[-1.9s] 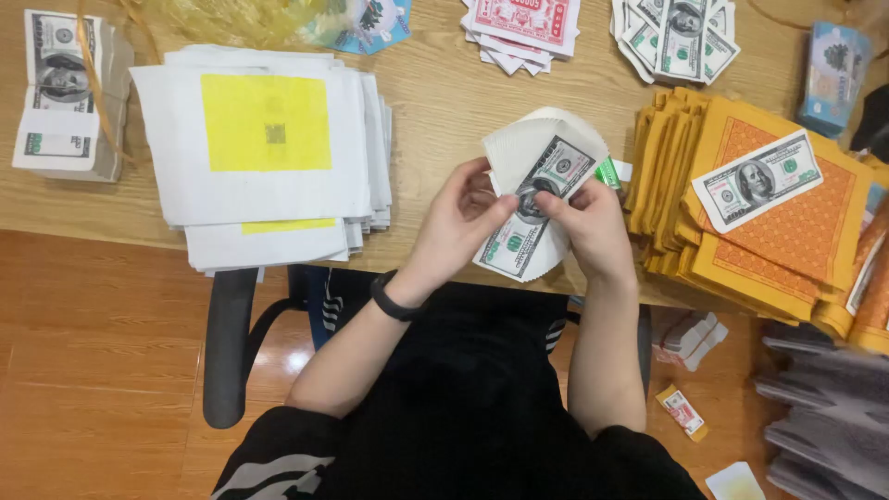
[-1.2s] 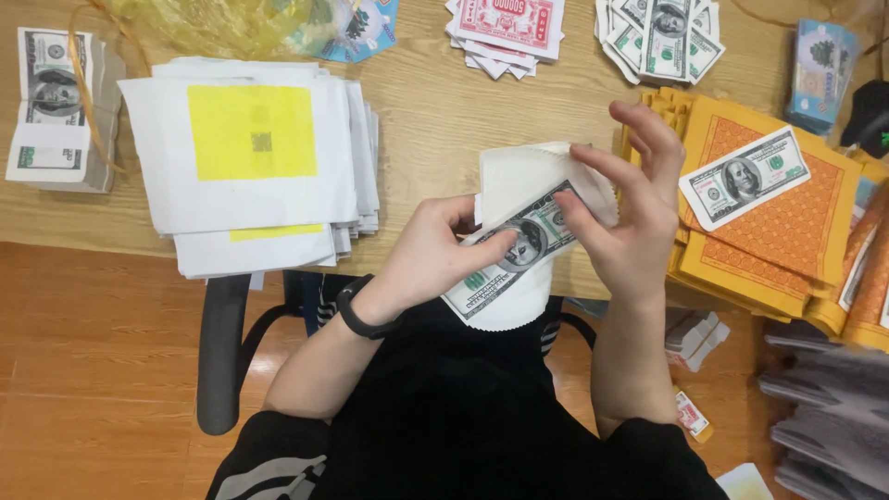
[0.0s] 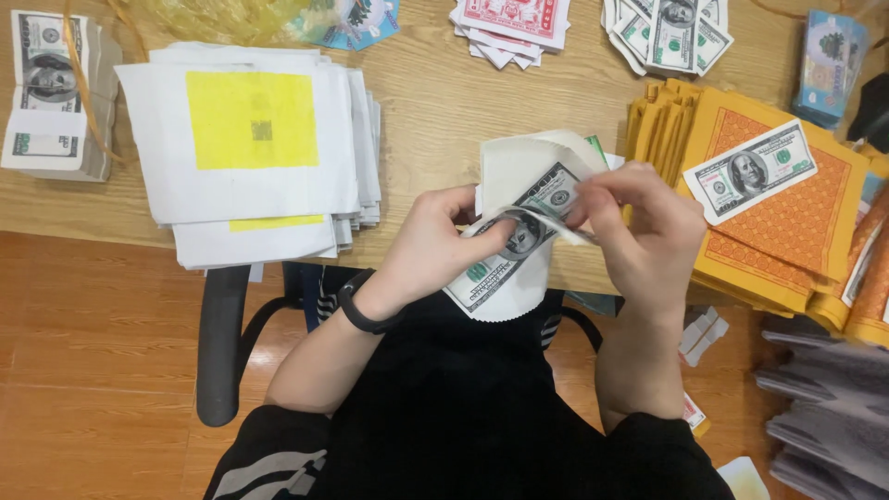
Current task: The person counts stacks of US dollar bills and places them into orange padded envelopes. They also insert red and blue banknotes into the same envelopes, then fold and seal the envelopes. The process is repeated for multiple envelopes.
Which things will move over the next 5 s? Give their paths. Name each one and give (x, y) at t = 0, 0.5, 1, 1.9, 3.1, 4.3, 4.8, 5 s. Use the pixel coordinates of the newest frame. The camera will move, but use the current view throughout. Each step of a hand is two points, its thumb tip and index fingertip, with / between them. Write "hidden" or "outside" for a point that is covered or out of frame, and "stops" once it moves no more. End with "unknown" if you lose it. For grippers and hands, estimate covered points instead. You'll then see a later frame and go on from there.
stack of hundred-dollar bills: (520, 232) (518, 230) (488, 217) (474, 164) (474, 164) (462, 191) (469, 195) (473, 197)
small batch of hundred-dollar bills: hidden hidden (509, 195) (497, 196) outside (646, 25) hidden hidden
left hand: (509, 226)/(494, 234) (508, 224)/(502, 227) (488, 210)/(473, 199) (507, 233)/(538, 195) (490, 190)/(501, 148) (492, 236)/(482, 210) (491, 214)/(489, 211) (493, 211)/(488, 209)
right hand: (590, 183)/(581, 195) (563, 171)/(564, 152) (524, 200)/(518, 184) (558, 180)/(533, 146) outside (520, 164)/(510, 140) (535, 211)/(532, 182) (529, 228)/(539, 201)

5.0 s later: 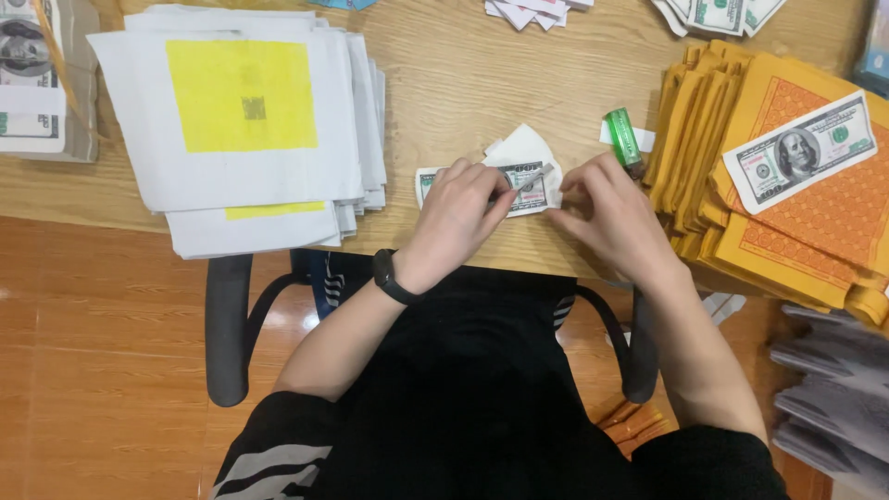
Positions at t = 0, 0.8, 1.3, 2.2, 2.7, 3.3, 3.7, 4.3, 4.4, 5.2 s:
small batch of hundred-dollar bills: hidden hidden hidden hidden hidden hidden hidden hidden (506, 181) (526, 172)
left hand: (511, 197)/(505, 195) (513, 196)/(510, 189) (509, 193)/(506, 188) (507, 194)/(506, 191) (509, 195)/(506, 193) (506, 195)/(504, 191) (508, 196)/(506, 192) (520, 218)/(517, 196) (526, 217)/(527, 174) (546, 225)/(571, 174)
right hand: (549, 215)/(561, 186) (542, 171)/(541, 163) (543, 208)/(543, 193) (541, 209)/(539, 192) (540, 186)/(540, 175) (546, 207)/(551, 191) (550, 186)/(554, 178) (521, 192)/(531, 177) (548, 172)/(548, 160) (591, 151)/(548, 118)

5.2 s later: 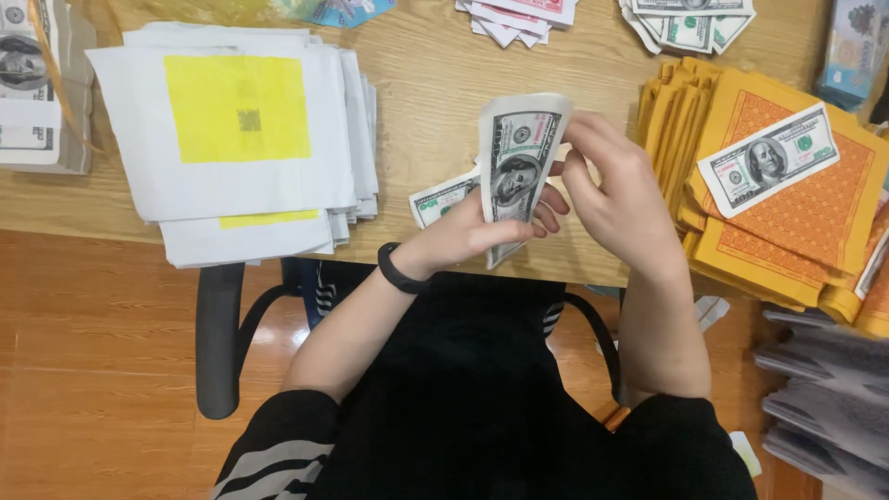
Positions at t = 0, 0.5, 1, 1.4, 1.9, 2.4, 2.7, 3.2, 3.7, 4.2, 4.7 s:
stack of hundred-dollar bills: (461, 196) (461, 196) (461, 196) (461, 196) (481, 192) (480, 203) stops
small batch of hundred-dollar bills: (517, 176) (526, 197) (633, 97) (716, 20) stops
left hand: (537, 228)/(559, 180) (518, 249)/(537, 243) (501, 206)/(506, 140) (504, 212)/(514, 169) (514, 220)/(496, 193) (504, 214)/(499, 210) (506, 222)/(498, 216) (503, 206)/(499, 200) (498, 219)/(502, 167) (496, 215)/(495, 153) (492, 208)/(494, 141)
right hand: (577, 157)/(536, 127) (546, 172)/(528, 129) outside outside (574, 194)/(568, 173) (544, 223)/(540, 205) (530, 233)/(537, 208) (540, 215)/(537, 197) (523, 194)/(527, 176) (525, 225)/(527, 207) (525, 197)/(532, 191)

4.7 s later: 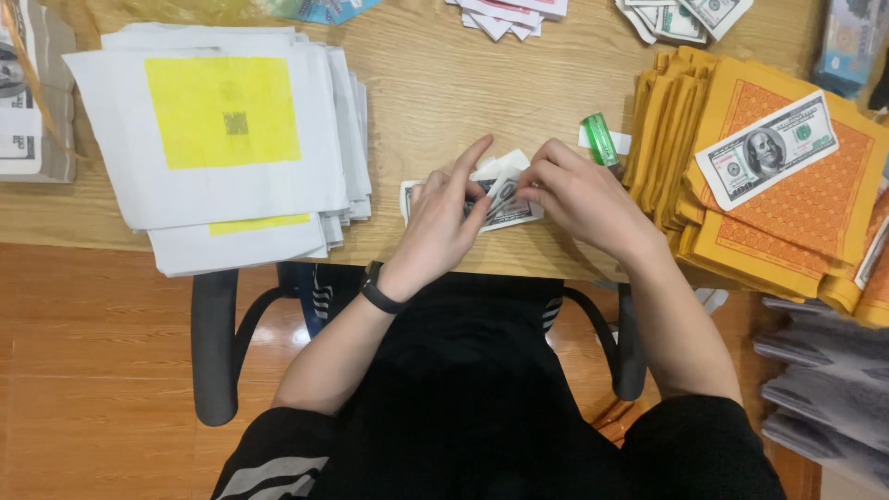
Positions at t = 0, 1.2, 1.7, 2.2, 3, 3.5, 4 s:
stack of hundred-dollar bills: (474, 200) (471, 200) (469, 199) (468, 199) (467, 196) (444, 190) (444, 190)
small batch of hundred-dollar bills: hidden hidden hidden hidden (496, 193) (506, 195) (509, 181)
left hand: (486, 206)/(487, 138) (482, 197)/(507, 190) (499, 206)/(498, 203) (499, 203)/(497, 202) (500, 211)/(494, 191) (503, 229)/(504, 160) (516, 232)/(542, 203)
right hand: (519, 194)/(526, 188) (527, 216)/(525, 206) (534, 217)/(535, 197) (524, 220)/(528, 208) (502, 205)/(506, 189) (537, 183)/(539, 182) (544, 155)/(527, 129)

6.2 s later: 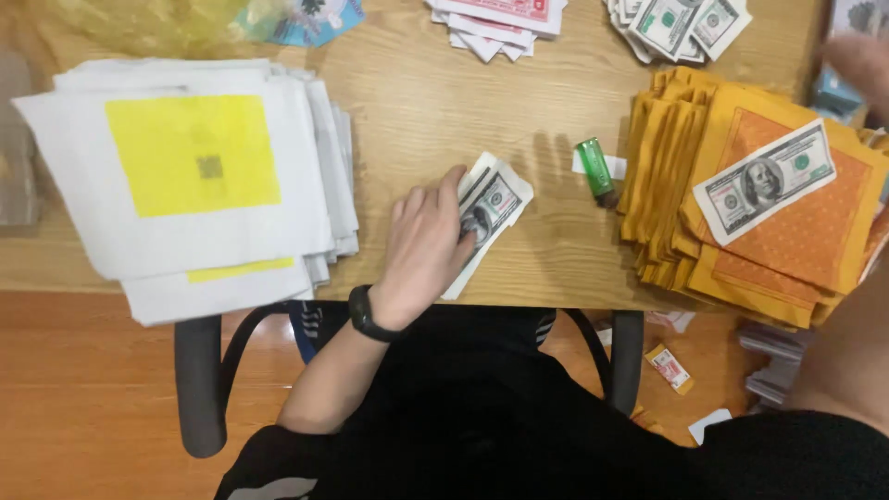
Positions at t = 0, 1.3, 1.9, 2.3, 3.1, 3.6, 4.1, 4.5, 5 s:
stack of hundred-dollar bills: (483, 219) (509, 325) (516, 343) (514, 349) (508, 347) (508, 355) (504, 352) stops
left hand: (469, 241)/(462, 172) (498, 264)/(494, 281) (487, 274)/(495, 266) (469, 282)/(483, 275) (472, 288)/(484, 277) (478, 305)/(491, 291) (461, 296)/(476, 284) (479, 310)/(484, 296) (471, 299)/(476, 286)
right hand: (788, 114)/(799, 43) (508, 288)/(511, 286) (512, 295)/(514, 290) (522, 298)/(513, 285) (517, 301)/(511, 291) (517, 305)/(509, 294) (514, 308)/(506, 296) stops

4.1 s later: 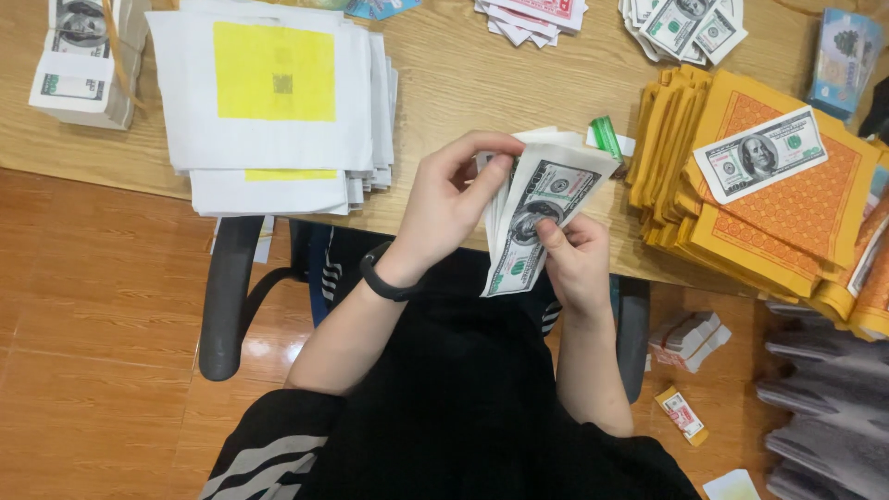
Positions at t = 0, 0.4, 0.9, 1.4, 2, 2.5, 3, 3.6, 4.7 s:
stack of hundred-dollar bills: (536, 215) (534, 216) (537, 211) (536, 211) (526, 211) (522, 221) (488, 164) stops
small batch of hundred-dollar bills: hidden hidden hidden hidden (563, 212) (545, 229) (627, 193) (559, 200) (529, 211)
left hand: (504, 154)/(518, 142) (518, 169)/(523, 158) (513, 155)/(517, 150) (509, 158)/(523, 150) (532, 224)/(542, 189) (513, 234)/(525, 215) (489, 154)/(479, 143) (573, 207)/(582, 199) (541, 246)/(576, 190)
right hand: (542, 213)/(535, 207) (538, 221)/(534, 215) (541, 212)/(534, 208) (539, 213)/(533, 211) (529, 223)/(533, 211) (619, 205)/(533, 191) (647, 173)/(652, 176) (568, 182)/(567, 162) (590, 174)/(565, 137)

